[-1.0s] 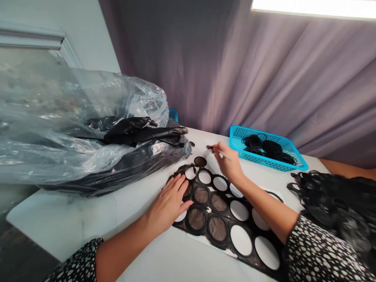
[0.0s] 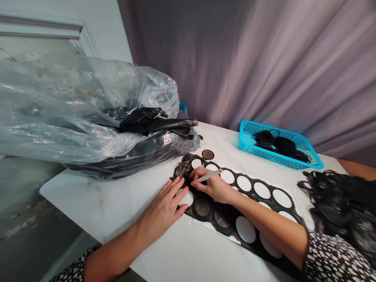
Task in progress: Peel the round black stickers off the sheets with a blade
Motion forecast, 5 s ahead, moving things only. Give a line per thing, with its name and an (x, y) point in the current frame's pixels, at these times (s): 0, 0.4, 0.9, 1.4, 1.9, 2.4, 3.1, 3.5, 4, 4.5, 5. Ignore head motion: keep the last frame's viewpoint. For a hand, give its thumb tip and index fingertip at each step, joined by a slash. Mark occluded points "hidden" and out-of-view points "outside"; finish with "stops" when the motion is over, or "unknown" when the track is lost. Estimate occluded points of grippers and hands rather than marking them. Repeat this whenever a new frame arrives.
slim silver blade: (209, 176) (229, 154) (229, 182) (217, 194) (255, 193) (250, 193) (261, 206) (256, 224) (254, 226) (269, 194) (227, 212)
round black sticker: (189, 180) (219, 148) hidden hidden hidden hidden hidden hidden hidden hidden hidden
round black sticker: (225, 192) (225, 192) (225, 192) (225, 192) (225, 192) (227, 189) (233, 184) hidden hidden hidden hidden
round black sticker: (223, 218) (223, 218) (223, 218) (223, 218) (223, 218) (223, 218) (223, 218) (222, 217) (221, 217) (246, 177) hidden
left hand: (187, 204)/(190, 189) (185, 202)/(189, 188) (200, 215)/(207, 195) (200, 215)/(207, 196) (210, 211)/(217, 195) (213, 220)/(224, 202) (212, 226)/(225, 208) (211, 252)/(221, 229) (210, 253)/(221, 231) (210, 253)/(223, 232) (199, 244)/(200, 223)
right hand: (193, 184)/(198, 186) (221, 150)/(221, 156) (212, 188)/(219, 192) (209, 192)/(209, 196) (237, 181)/(235, 183) (231, 195)/(236, 201) (244, 187)/(243, 192) (231, 224)/(235, 231) (230, 226)/(233, 233) (250, 182)/(249, 187) (207, 215)/(211, 221)

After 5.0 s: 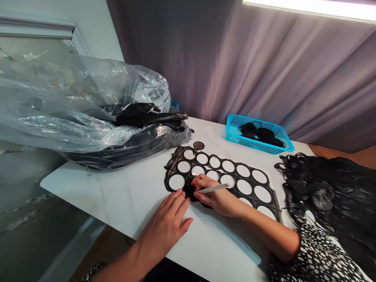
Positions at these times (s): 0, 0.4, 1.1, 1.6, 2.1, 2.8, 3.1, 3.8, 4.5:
slim silver blade: (213, 189) (210, 191) outside (303, 196) (297, 201) (299, 172) (292, 175) (283, 191) (280, 164)
round black sticker: (190, 189) (189, 188) (339, 177) hidden hidden hidden hidden hidden hidden
bunch of thin black rings: hidden hidden hidden hidden hidden (267, 167) (265, 170) (262, 174) (253, 164)
left hand: (190, 216)/(191, 201) (189, 215)/(191, 200) (189, 206)/(191, 197) (259, 221)/(266, 204) (259, 220)/(268, 202) (260, 198)/(264, 181) (260, 199)/(263, 183) (260, 199)/(264, 183) (245, 193)/(247, 175)
right hand: (197, 193)/(200, 197) (195, 196)/(199, 200) (349, 175)/(357, 183) (274, 190)/(276, 196) (270, 194)/(273, 199) (274, 170)/(276, 176) (270, 175)/(272, 179) (266, 180)/(262, 182) (257, 166)/(263, 170)

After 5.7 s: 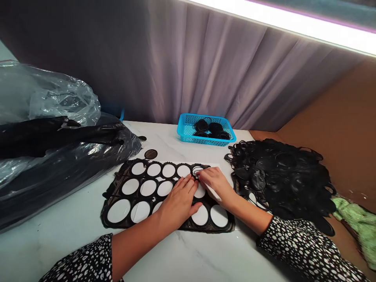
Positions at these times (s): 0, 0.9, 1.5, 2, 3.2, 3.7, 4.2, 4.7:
slim silver blade: (213, 192) (277, 189) (254, 224) (254, 232) (231, 265) (225, 177) (204, 194) (212, 181)
bunch of thin black rings: (197, 172) (246, 177) (227, 210) (228, 199) (203, 214) (199, 177) (182, 192) (190, 175)
left hand: (202, 202)/(201, 184) (213, 234)/(221, 220) (209, 245)/(222, 227) (208, 246)/(220, 227) (189, 251)/(201, 230) (186, 235)/(190, 207) (180, 227)/(183, 205) (178, 230)/(183, 207)
right hand: (201, 180)/(199, 181) (256, 183)/(259, 187) (227, 222)/(234, 229) (241, 203)/(233, 204) (206, 231)/(204, 236) (204, 181)/(211, 185) (186, 199)/(192, 203) (199, 174)/(199, 178)

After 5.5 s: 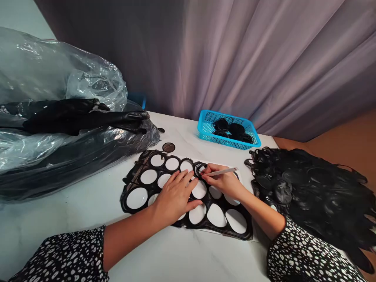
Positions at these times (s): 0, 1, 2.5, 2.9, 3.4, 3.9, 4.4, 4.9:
slim silver blade: (220, 172) (223, 178) (203, 168) (202, 177) (233, 145) (204, 189) (202, 192) (204, 198)
bunch of thin black rings: (200, 169) (205, 163) (187, 169) (186, 170) (213, 146) (182, 188) stops
left hand: (202, 200)/(199, 180) (199, 199)/(199, 180) (181, 194)/(184, 178) (181, 194)/(184, 179) (179, 191)/(183, 176) (177, 222)/(182, 200) stops
right hand: (203, 176)/(208, 179) (213, 166)/(212, 168) (187, 174)/(191, 177) (185, 177)/(187, 180) (215, 143)/(220, 148) (183, 196)/(189, 199) (184, 196)/(186, 200) (185, 197)/(185, 200)

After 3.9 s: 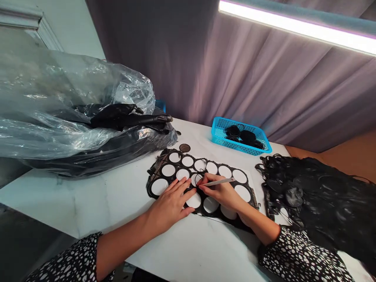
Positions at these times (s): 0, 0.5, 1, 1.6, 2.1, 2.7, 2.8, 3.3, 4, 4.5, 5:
slim silver blade: (219, 182) (217, 185) (217, 190) (246, 154) (249, 174) (255, 201) (246, 213) (236, 223) (229, 193) (215, 208) (220, 210)
bunch of thin black rings: (199, 179) (198, 180) (197, 180) (227, 148) (225, 181) (231, 195) (224, 205) (214, 205) (211, 188) (195, 201) (202, 187)
left hand: (193, 208)/(197, 191) (192, 208)/(197, 192) (193, 207)/(197, 191) (189, 208)/(195, 192) (213, 178)/(217, 166) (204, 229)/(212, 215) (205, 234)/(211, 217) (205, 233)/(211, 217) (194, 231)/(195, 214) (193, 232)/(193, 216) (189, 230)/(193, 215)
right hand: (200, 186)/(204, 189) (200, 187)/(202, 190) (200, 188)/(201, 190) (230, 146)/(233, 153) (231, 175)/(232, 177) (229, 203)/(235, 206) (221, 213)/(226, 217) (214, 218)/(215, 223) (208, 198)/(214, 201) (197, 212)/(200, 215) (207, 194)/(207, 199)

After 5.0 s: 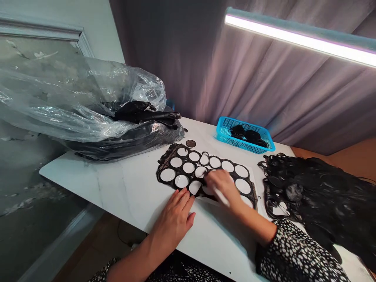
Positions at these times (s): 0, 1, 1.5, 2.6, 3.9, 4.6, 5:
slim silver blade: (220, 195) (201, 185) (207, 182) (205, 171) (208, 157) (206, 174) (212, 153)
bunch of thin black rings: (205, 175) (181, 182) (190, 166) (187, 168) (193, 155) (193, 156) (193, 153)
left hand: (191, 210)/(196, 198) (182, 209)/(183, 194) (180, 207)/(184, 195) (189, 192)/(189, 179) (193, 178)/(192, 164) stops
right hand: (209, 180)/(209, 185) (186, 190)/(189, 192) (196, 169)/(197, 175) (191, 174)/(194, 176) (194, 160)/(200, 163) (195, 162)/(195, 166) (196, 154)/(203, 158)

